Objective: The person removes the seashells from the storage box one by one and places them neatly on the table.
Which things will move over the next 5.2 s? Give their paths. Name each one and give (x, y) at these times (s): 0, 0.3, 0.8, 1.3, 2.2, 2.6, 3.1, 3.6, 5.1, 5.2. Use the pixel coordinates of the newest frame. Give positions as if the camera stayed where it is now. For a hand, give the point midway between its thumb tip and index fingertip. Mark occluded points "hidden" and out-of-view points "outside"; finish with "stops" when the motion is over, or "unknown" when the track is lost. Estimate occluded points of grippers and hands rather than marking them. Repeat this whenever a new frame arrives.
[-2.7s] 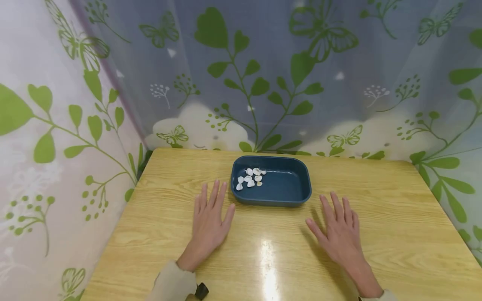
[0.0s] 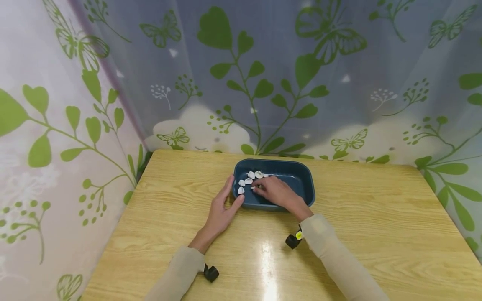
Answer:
white seashell: (254, 188) (255, 187) (256, 189) (256, 190) (253, 191) (255, 192) (257, 191) (257, 191) (248, 227) (248, 226)
right hand: (251, 187) (255, 188) (257, 183) (256, 186) (252, 190) (254, 191) (256, 190) (256, 191) (248, 223) (248, 223)

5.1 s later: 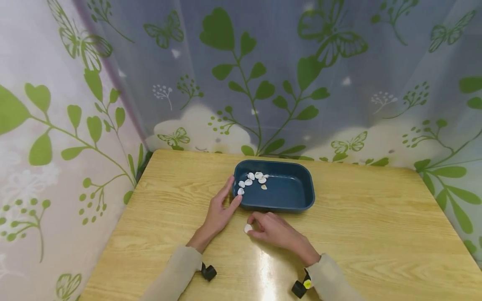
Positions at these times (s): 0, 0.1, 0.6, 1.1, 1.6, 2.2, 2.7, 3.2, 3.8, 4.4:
right hand: (248, 224) (248, 224) (247, 222) (247, 222) (248, 222) (244, 225) (251, 212) (251, 192) (241, 190) (244, 193)

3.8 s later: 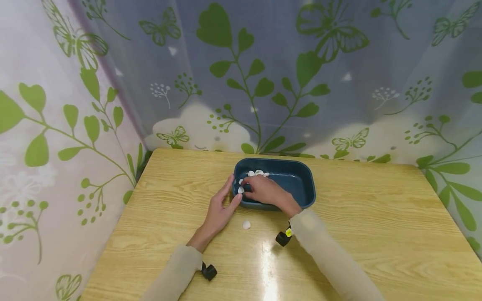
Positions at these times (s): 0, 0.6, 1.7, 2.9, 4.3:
white seashell: (241, 190) (246, 192) (254, 193) (256, 193) (260, 192)
right hand: (241, 188) (244, 192) (253, 189) (254, 191) (259, 190)

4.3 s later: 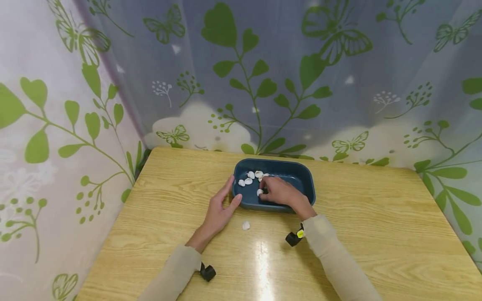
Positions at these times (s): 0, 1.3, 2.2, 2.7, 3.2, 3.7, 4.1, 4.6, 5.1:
white seashell: (260, 192) (263, 196) (268, 193) (267, 209) (264, 231) (259, 230) (257, 226) stops
right hand: (258, 191) (260, 196) (268, 191) (268, 207) (264, 228) (259, 227) stops

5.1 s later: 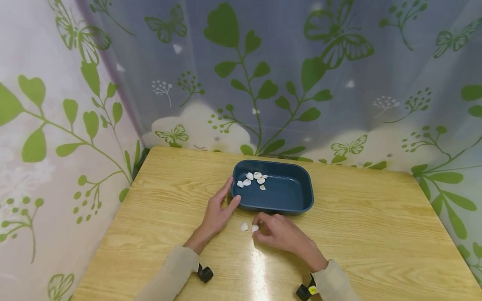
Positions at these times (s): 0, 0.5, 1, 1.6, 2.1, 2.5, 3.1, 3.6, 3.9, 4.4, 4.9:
right hand: (254, 226) (258, 216) (271, 194) (262, 182) (258, 182) (260, 183) (262, 186) stops

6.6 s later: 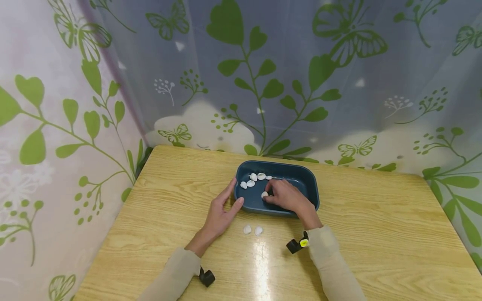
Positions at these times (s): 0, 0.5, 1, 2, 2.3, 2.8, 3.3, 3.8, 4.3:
white seashell: (264, 195) (264, 194) (268, 195) (270, 232) stops
right hand: (263, 193) (262, 193) (265, 193) (270, 229) stops

